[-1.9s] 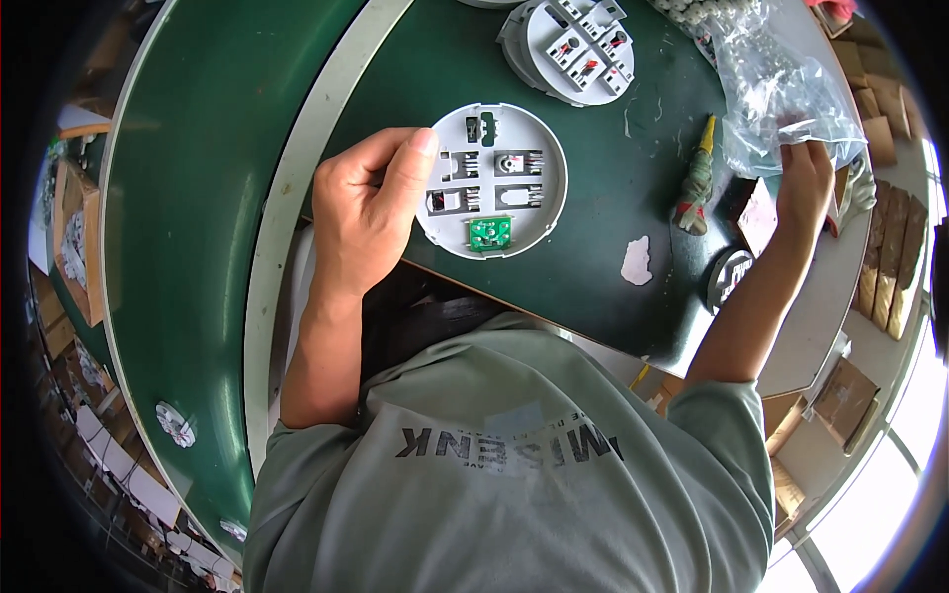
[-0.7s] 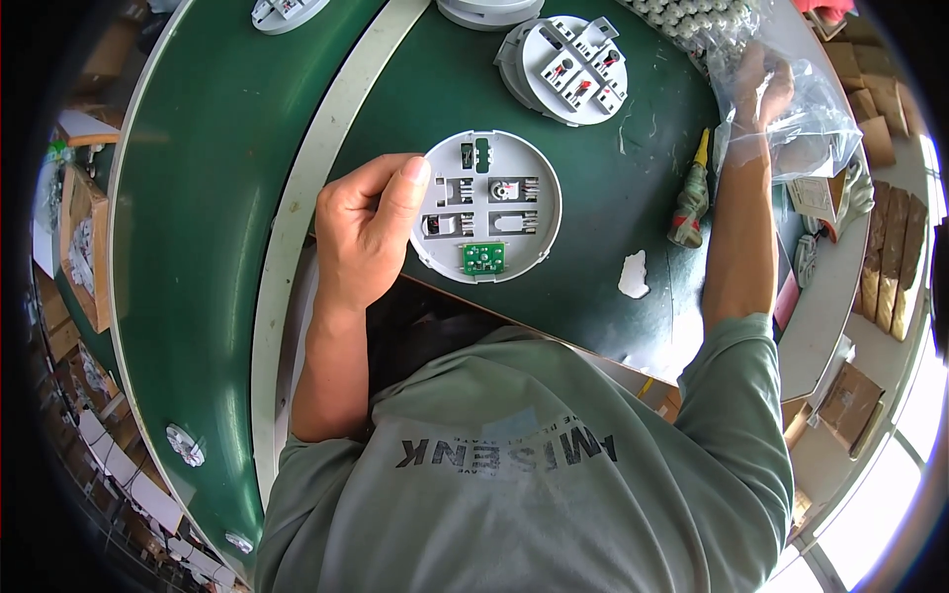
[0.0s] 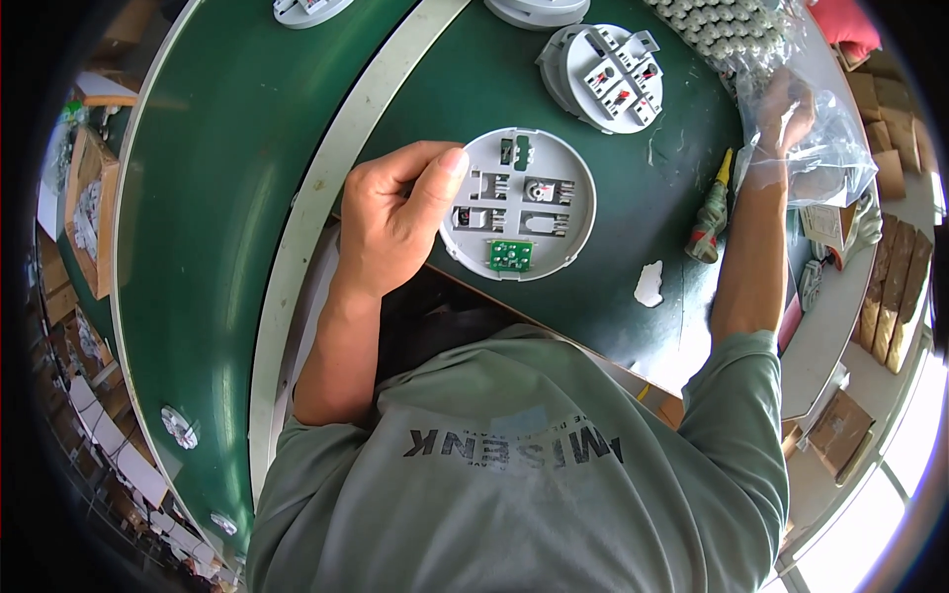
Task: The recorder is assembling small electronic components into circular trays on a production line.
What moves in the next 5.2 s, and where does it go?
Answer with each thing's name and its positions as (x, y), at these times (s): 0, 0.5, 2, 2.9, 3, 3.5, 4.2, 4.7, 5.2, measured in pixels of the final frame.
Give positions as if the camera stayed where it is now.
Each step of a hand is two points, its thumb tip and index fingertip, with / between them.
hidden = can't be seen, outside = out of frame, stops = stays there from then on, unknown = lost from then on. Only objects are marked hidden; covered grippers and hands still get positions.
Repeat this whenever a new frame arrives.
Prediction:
round grey plastic tray: (517, 203) (514, 200) (178, 185) stops
round grey plastic tray: (311, 7) (311, 7) (308, 32) (506, 134) (504, 135) (506, 129) (499, 136) stops
small motor with red and black wires: hidden hidden hidden hidden hidden hidden (726, 48) (601, 174) (619, 177)
left hand: (459, 153)/(465, 161) (465, 151)/(472, 162) (275, 19)/(269, 10) (447, 137)/(453, 117) (445, 139)/(453, 118) (438, 150)/(450, 126) (438, 147)/(450, 124) (440, 141)/(451, 110) (488, 183)/(471, 81)
right hand: (777, 68)/(779, 75) (771, 68)/(771, 78) (749, 68)/(743, 62) (520, 177)/(524, 158) (515, 178)/(516, 160) (616, 112)/(622, 88) (722, 59)/(730, 44) (636, 179)/(653, 166) (609, 189)/(629, 175)

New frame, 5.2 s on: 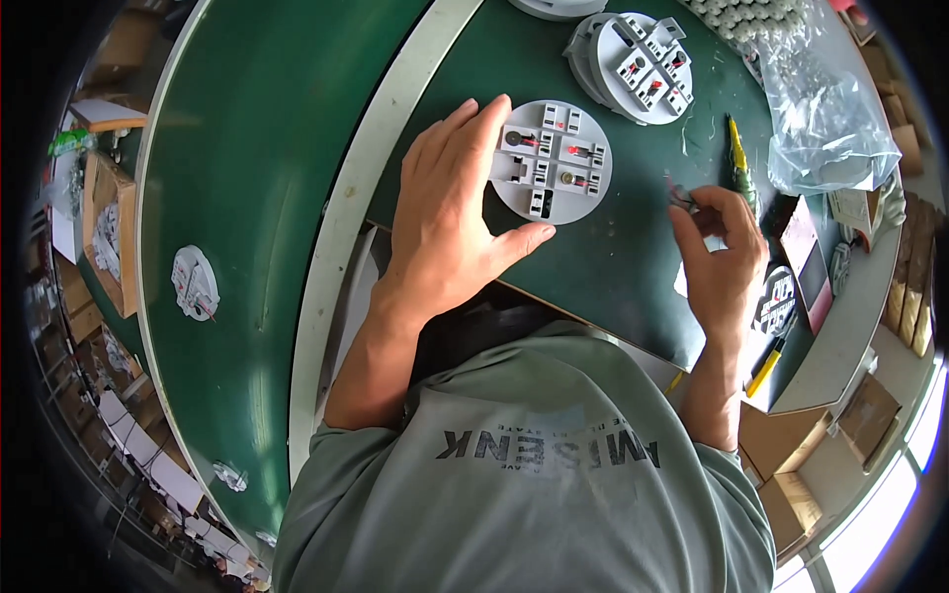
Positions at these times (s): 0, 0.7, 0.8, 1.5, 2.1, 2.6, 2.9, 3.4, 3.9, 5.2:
round grey plastic tray: (550, 162) (552, 161) (552, 163) (553, 159) (551, 161) (525, 148) (536, 153) (527, 152) (539, 147) (561, 137)
glue bottle with yellow tip: (741, 175) (741, 175) (741, 175) (741, 175) (741, 183) (663, 153) (563, 194) (645, 172) (665, 161) (740, 153)
small motor with red and black wires: (684, 199) (505, 190) (505, 190) (516, 175) (513, 174) (520, 168) stops
left hand: (539, 217)/(507, 98) (537, 218)/(507, 105) (538, 218)/(508, 105) (544, 217)/(513, 110) (523, 199)/(506, 157) (513, 209)/(481, 100) (498, 190)/(484, 101) (517, 211)/(482, 107) (518, 199)/(495, 100) (540, 197)/(527, 90)
right hand: (671, 213)/(692, 194) (535, 209)/(527, 183) (535, 209)/(525, 185) (561, 189)/(550, 175) (739, 200)/(763, 176) (603, 172)/(648, 112) (487, 186)/(505, 158) (570, 171)/(614, 139) (605, 157)/(643, 127) (821, 160)/(823, 147)

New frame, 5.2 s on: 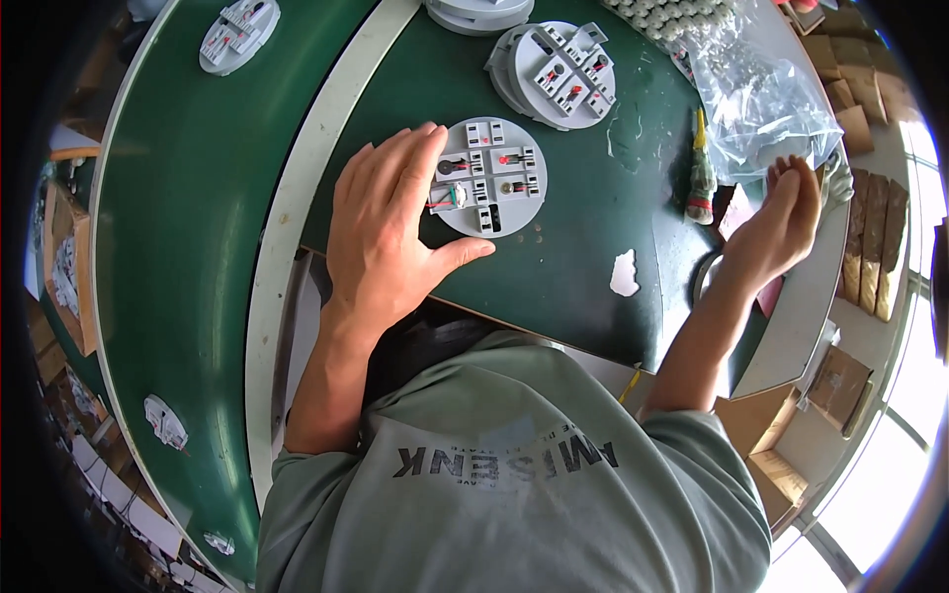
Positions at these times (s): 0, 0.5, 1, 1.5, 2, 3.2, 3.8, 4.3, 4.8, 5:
round grey plastic tray: (486, 176) (497, 174) (486, 145) (452, 162) (449, 168) (463, 159) outside (246, 36) stops
round grey plastic tray: (239, 36) (239, 36) (239, 36) (239, 36) (239, 36) (239, 36) (239, 36) (228, 111) (378, 117) (468, 127)
left hand: (470, 241)/(444, 131) (482, 243)/(482, 128) (475, 169)/(450, 144) (403, 99)/(407, 173) (396, 103)/(398, 181) (412, 98)/(394, 165) outside/(294, 17) (246, 65)/(245, 60) (332, 106)/(317, 114) (425, 117)/(409, 124)
right hand: (781, 168)/(783, 152) (706, 55)/(708, 54) (734, 57)/(738, 55) (734, 53)/(736, 53) (738, 56)/(736, 53) (733, 60)/(731, 58) (727, 64)/(731, 63) (729, 43)/(733, 38) (775, 112)/(767, 97) (709, 145)/(714, 138)

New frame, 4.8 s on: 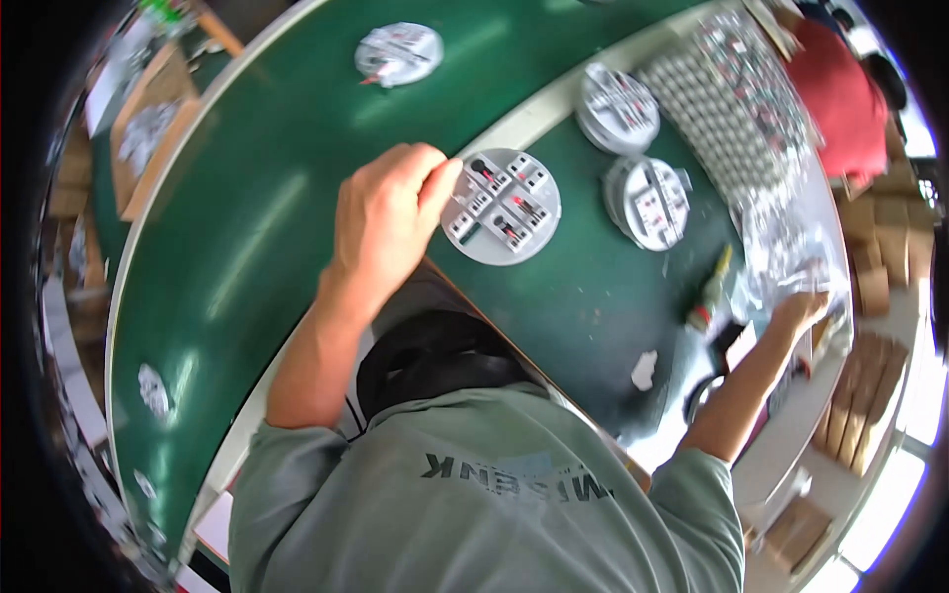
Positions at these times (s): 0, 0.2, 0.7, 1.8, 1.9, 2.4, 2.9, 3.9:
round grey plastic tray: (501, 206) (568, 245) (571, 247) (568, 253) (569, 249) (575, 247) (597, 256) (595, 241)
small motor with red and black wires: hidden hidden hidden (793, 216) (734, 262) (637, 294) (540, 262) (572, 235)
left hand: (457, 172)/(440, 173) (531, 217)/(517, 219) (529, 224)/(526, 218) (526, 231)/(529, 227) (527, 227)/(530, 223) (539, 229)/(540, 212) (551, 292)/(581, 195) (556, 282)/(581, 187)
right hand: (824, 280)/(820, 263) (763, 311)/(769, 305) (570, 278)/(580, 264) (803, 235)/(808, 213) (754, 276)/(752, 259) (661, 300)/(677, 279) (576, 277)/(581, 258) (694, 263)/(716, 240)

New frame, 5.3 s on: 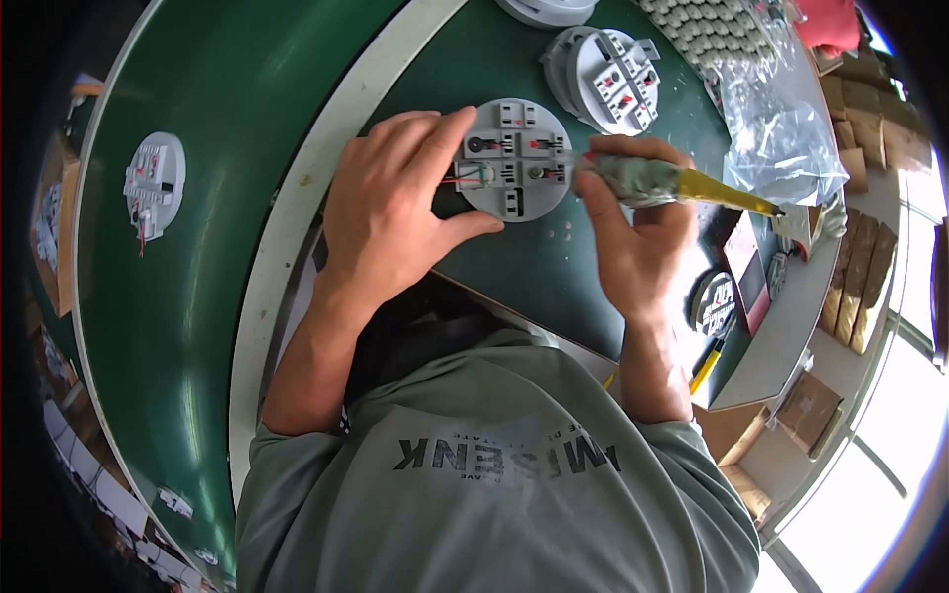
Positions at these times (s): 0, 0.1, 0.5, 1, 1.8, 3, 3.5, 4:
round grey plastic tray: (513, 160) (516, 162) (529, 154) (570, 144) (573, 132) (555, 102) (547, 100) (547, 99)
glue bottle with yellow tip: (660, 181) (635, 191) (613, 182) (702, 190) stops
left hand: (479, 219)/(474, 117) (479, 220)/(474, 120) (479, 212)/(486, 111) (519, 210)/(532, 84) (517, 196)/(547, 93) (513, 38)/(487, 133) (499, 33)/(482, 127) (495, 34)/(492, 115)
right hand: (587, 180)/(618, 147) (557, 187)/(589, 149) (543, 186)/(577, 145) (630, 196)/(638, 166) (774, 206)/(771, 193) (756, 99)/(760, 100) stops

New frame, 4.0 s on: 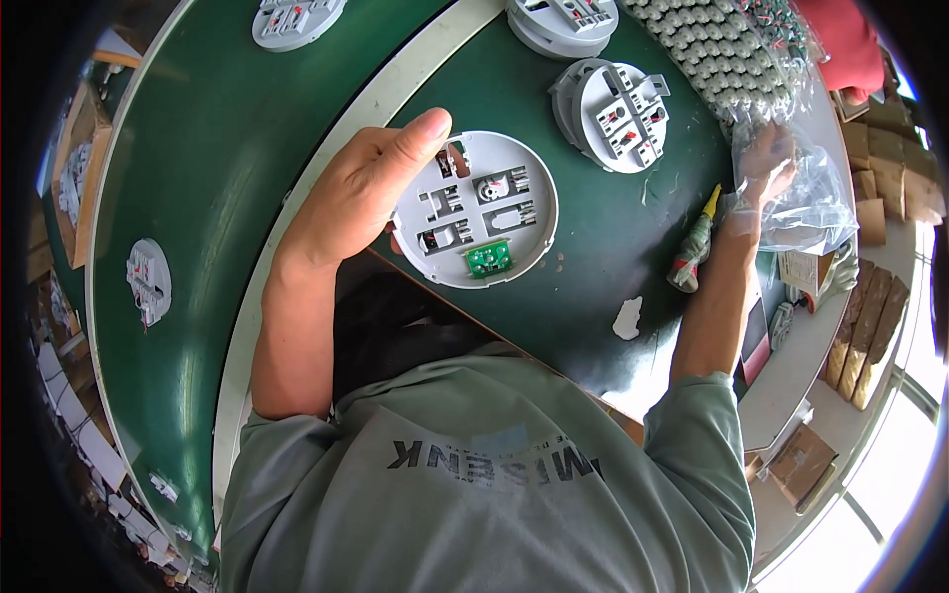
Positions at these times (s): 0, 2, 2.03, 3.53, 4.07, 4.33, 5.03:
round grey plastic tray: (474, 209) outside stops
round grey plastic tray: (298, 18) (337, 81) (367, 98) (496, 168) (490, 171) (501, 162) (511, 163)
small motor with red and black wires: hidden hidden hidden hidden (802, 67) (622, 212) (624, 205)
left hand: (429, 110)/(446, 195) (298, 38)/(291, 41) (318, 53)/(311, 56) (434, 152)/(436, 139) (430, 148)/(435, 136) (438, 136)/(447, 124) (473, 166)/(477, 111)
right hand: (767, 121)/(772, 120) (781, 156)/(786, 156) (786, 161)/(790, 159) (816, 73)/(825, 68) (793, 77)/(803, 56) (631, 236)/(622, 207) (610, 233)/(628, 217)

